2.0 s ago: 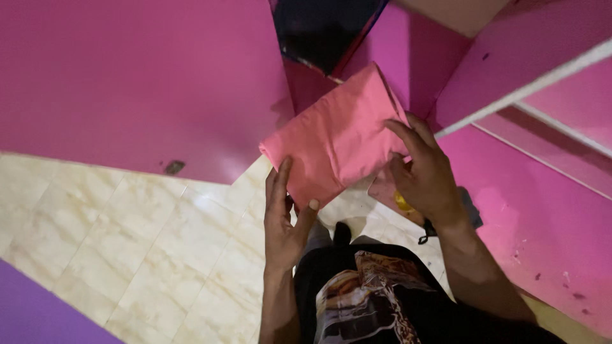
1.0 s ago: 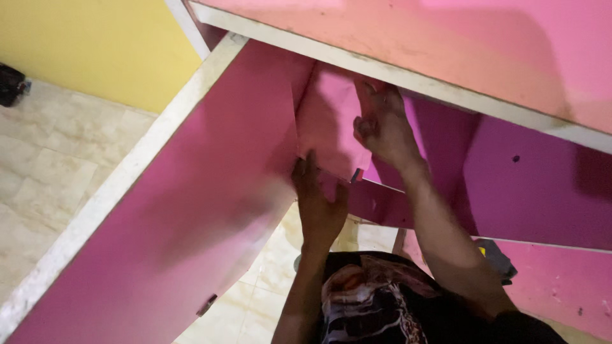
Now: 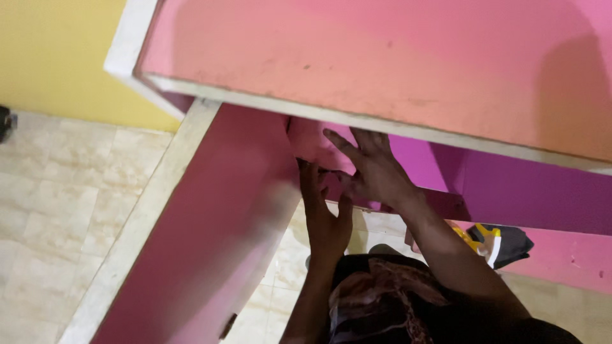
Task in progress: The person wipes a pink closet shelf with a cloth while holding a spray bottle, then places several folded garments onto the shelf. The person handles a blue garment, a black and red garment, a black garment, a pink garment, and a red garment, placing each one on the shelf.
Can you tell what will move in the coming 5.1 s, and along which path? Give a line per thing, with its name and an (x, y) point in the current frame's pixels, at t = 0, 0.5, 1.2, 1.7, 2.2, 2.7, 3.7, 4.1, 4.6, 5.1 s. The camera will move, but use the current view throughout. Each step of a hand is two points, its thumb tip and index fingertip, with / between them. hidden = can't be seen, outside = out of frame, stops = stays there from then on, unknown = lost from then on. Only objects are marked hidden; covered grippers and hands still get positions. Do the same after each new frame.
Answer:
folded pink garment: (320, 137) (335, 132) stops
left hand: (348, 191)/(313, 159) (387, 231)/(357, 193) outside outside outside outside outside outside outside outside
right hand: (344, 178)/(325, 132) (388, 237)/(410, 182) outside outside outside outside outside outside outside outside

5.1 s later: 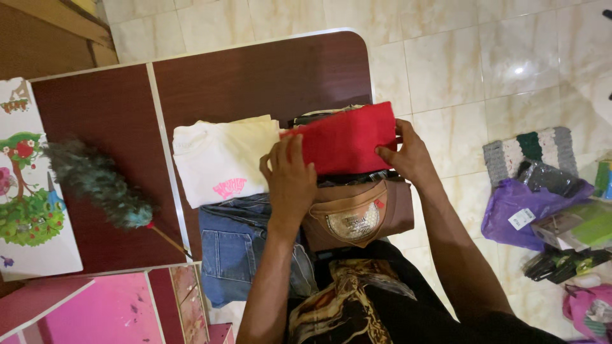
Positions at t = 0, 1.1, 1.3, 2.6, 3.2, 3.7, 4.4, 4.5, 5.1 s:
folded red garment: (342, 140) (340, 142) (328, 150) outside outside outside outside outside outside
left hand: (313, 165)/(299, 135) (293, 167)/(288, 162) (273, 171)/(283, 165) outside outside outside outside outside outside
right hand: (378, 149)/(391, 122) (369, 141)/(368, 128) (358, 154)/(349, 127) outside outside outside outside outside outside

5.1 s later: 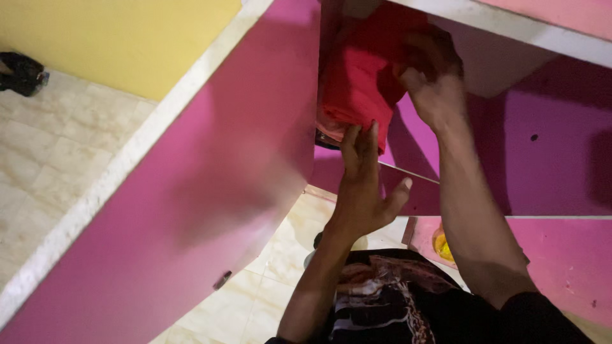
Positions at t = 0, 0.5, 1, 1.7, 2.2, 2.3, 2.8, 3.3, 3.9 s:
folded red garment: (365, 75) (354, 84) (347, 88) (360, 89) (360, 89) (360, 89) hidden hidden hidden
left hand: (406, 184)/(370, 126) (385, 170)/(349, 125) (379, 156)/(357, 114) (377, 193)/(359, 150) (464, 287)/(468, 242) (487, 314)/(495, 268) outside outside outside
right hand: (406, 74)/(407, 42) (363, 66)/(372, 27) (348, 87)/(356, 53) (387, 153)/(411, 112) (467, 312)/(503, 274) (494, 339)/(535, 305) outside outside outside

